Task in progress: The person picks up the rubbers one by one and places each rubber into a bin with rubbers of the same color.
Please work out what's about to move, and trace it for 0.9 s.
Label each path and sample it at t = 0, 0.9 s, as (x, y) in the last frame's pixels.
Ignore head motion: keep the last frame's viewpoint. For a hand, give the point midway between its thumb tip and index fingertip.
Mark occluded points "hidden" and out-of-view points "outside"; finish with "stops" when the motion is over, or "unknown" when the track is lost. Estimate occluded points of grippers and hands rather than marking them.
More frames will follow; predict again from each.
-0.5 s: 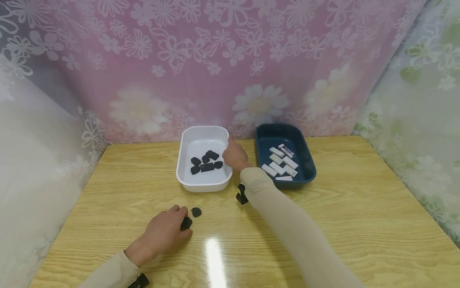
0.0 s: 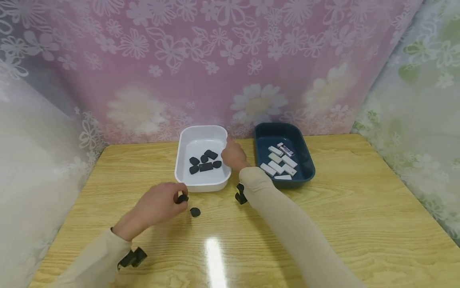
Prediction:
oblong black rubber: (182, 198) (199, 150)
left hand: (192, 200) (207, 145)

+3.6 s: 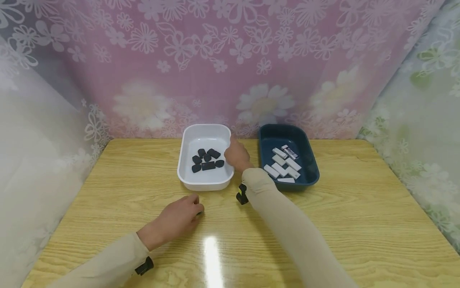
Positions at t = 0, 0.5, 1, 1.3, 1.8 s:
round black rubber: (199, 213) (198, 211) (201, 167) (207, 140) (215, 137)
left hand: (205, 215) (205, 214) (213, 172) (217, 143) (222, 142)

